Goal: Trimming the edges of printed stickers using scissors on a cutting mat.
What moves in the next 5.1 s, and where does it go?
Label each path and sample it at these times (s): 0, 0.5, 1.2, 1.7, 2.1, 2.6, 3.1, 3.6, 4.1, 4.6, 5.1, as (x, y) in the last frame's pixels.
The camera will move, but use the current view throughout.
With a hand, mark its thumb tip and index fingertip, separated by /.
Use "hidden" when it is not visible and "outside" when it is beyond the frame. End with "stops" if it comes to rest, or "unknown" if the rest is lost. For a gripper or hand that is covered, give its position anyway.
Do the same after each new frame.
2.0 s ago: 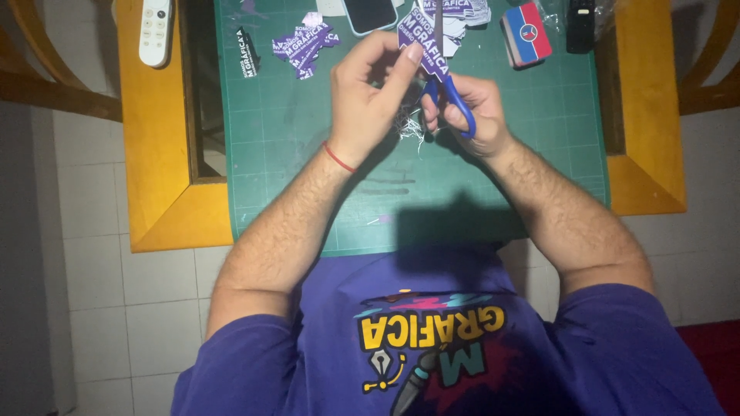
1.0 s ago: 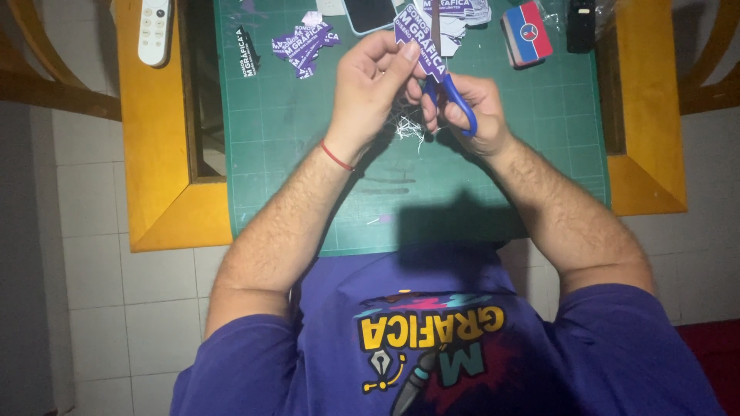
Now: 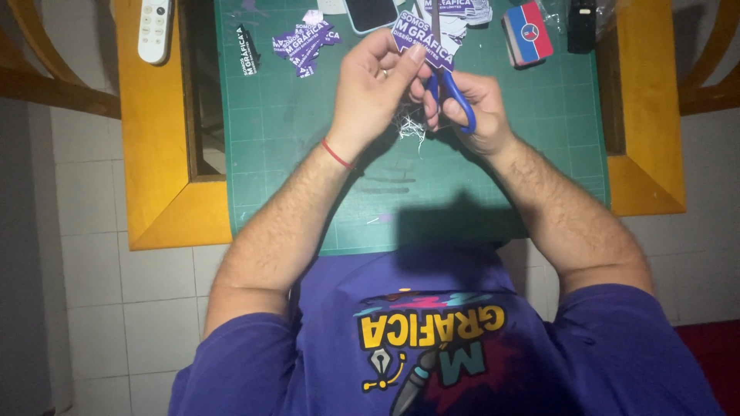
purple printed sticker: (422, 39) (420, 41) (418, 41) (418, 35) (422, 37) (422, 36) (412, 46) stops
left hand: (422, 52)/(416, 63) (419, 50)/(411, 69) (418, 49)/(414, 63) (408, 43)/(410, 50) (415, 47)/(416, 54) (415, 44)/(414, 53) (405, 43)/(408, 48) (409, 49)/(411, 53) (416, 39)/(415, 47) (414, 41)/(412, 46) (413, 42)/(403, 64)
right hand: (443, 107)/(418, 81) (446, 106)/(420, 88) (439, 104)/(417, 81) (438, 106)/(417, 92) (442, 106)/(426, 106) (440, 104)/(425, 105) (429, 112)/(417, 87) (426, 113)/(415, 85) (432, 108)/(420, 86) (433, 107)/(421, 94) (438, 113)/(421, 102)

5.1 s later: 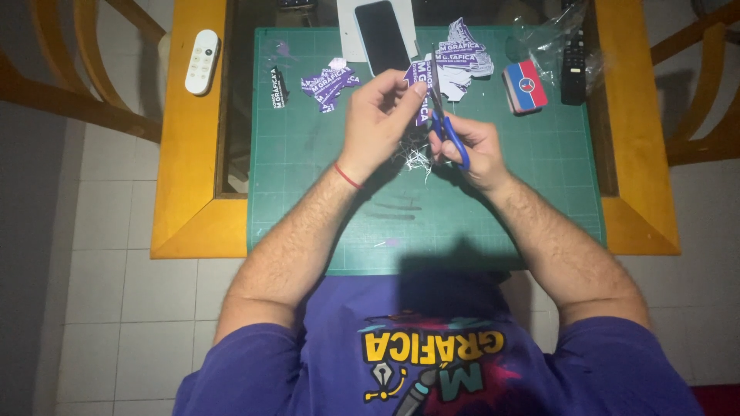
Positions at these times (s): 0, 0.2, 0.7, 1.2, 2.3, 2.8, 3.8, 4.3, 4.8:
purple printed sticker: (421, 90) (418, 89) (416, 88) (422, 91) (434, 97) (433, 96) (429, 91) stops
left hand: (422, 87)/(413, 104) (422, 86)/(418, 101) (420, 86)/(417, 100) (426, 92)/(414, 108) (433, 97)/(420, 113) (433, 98)/(419, 113) (425, 88)/(420, 103) stops
right hand: (442, 147)/(427, 138) (444, 146)/(426, 114) (445, 147)/(426, 116) (453, 150)/(426, 123) (452, 147)/(435, 145) (450, 147)/(434, 147) (448, 143)/(435, 144) (450, 144)/(436, 141) (452, 145)/(434, 116)

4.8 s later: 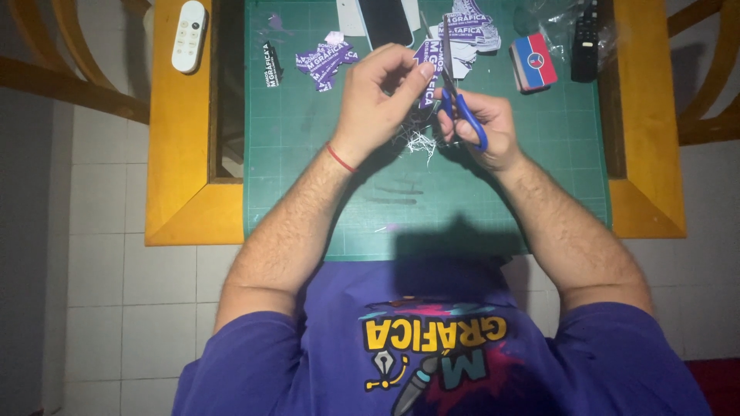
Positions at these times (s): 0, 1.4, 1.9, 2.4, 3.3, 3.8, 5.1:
right hand: (456, 127)/(437, 95) (454, 127)/(438, 116) (454, 124)/(441, 123) (451, 125)/(442, 128) (457, 128)/(435, 98) (455, 130)/(436, 96) (454, 124)/(441, 119)

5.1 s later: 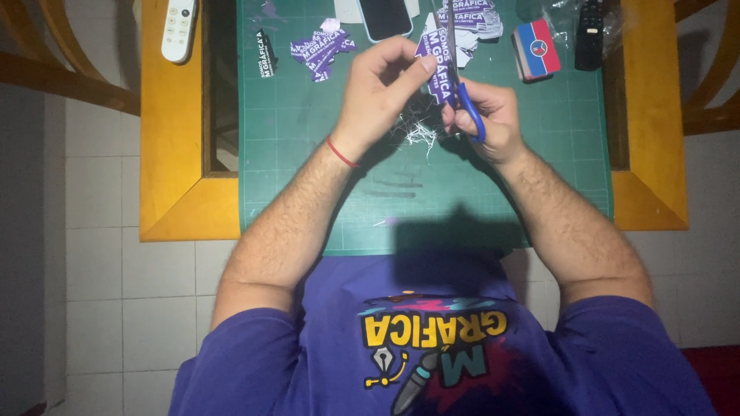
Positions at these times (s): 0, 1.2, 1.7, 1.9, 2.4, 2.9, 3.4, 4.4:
right hand: (454, 115)/(440, 110) (460, 117)/(438, 84) (458, 116)/(440, 91) (458, 114)/(443, 112) (457, 112)/(442, 109) (457, 111)/(445, 114) (457, 110)/(441, 80) (461, 114)/(440, 85)

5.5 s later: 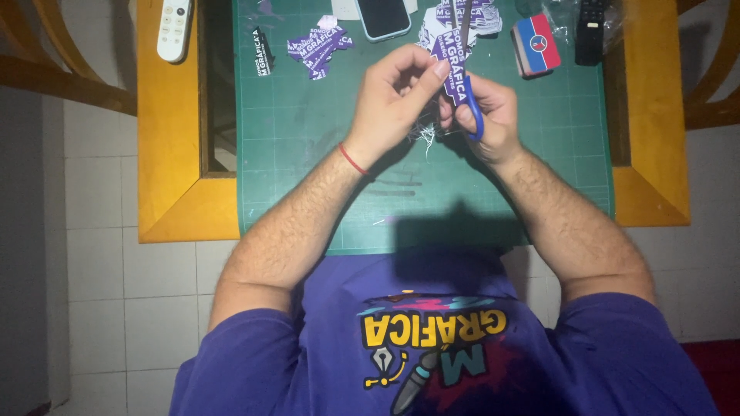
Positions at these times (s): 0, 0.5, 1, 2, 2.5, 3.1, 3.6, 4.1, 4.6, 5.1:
blue-handled scissors: (464, 72) (465, 71) (466, 68) (465, 67) (465, 66) (462, 67) (459, 70) (451, 76) stops
purple printed sticker: (452, 66) (448, 65) (446, 64) (434, 46) (436, 45) (429, 39) (419, 38) (411, 42) (412, 45) (405, 43)
left hand: (448, 69)/(441, 81) (443, 67)/(435, 78) (438, 64)/(430, 77) (435, 59)/(430, 49) (437, 59)/(434, 54) (426, 48)/(421, 46) (417, 44)/(414, 37) (426, 51)/(424, 62) stops
right hand: (457, 109)/(439, 101) (461, 108)/(447, 108) (464, 108)/(447, 104) (462, 107)/(443, 71) (464, 107)/(443, 70) (460, 109)/(443, 72) (456, 111)/(440, 76) (449, 120)/(433, 83) (452, 120)/(430, 85) (451, 123)/(430, 89)

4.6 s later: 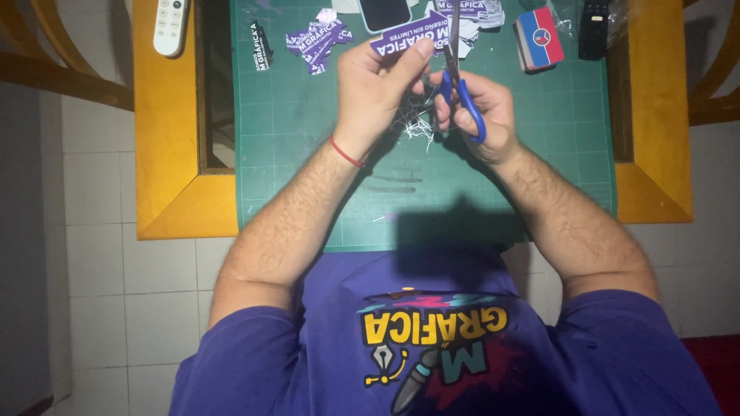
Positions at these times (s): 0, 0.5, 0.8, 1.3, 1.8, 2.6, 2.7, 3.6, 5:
purple printed sticker: (413, 38) (406, 36) (405, 36) (406, 37) (413, 42) (412, 42) (410, 43) (405, 46) (420, 51)
left hand: (429, 49)/(425, 62) (426, 44)/(421, 58) (424, 45)/(421, 54) (425, 44)/(418, 55) (430, 49)/(429, 54) (430, 47)/(421, 66) (428, 48)/(426, 55) (424, 53)/(419, 62) (440, 56)/(440, 70)

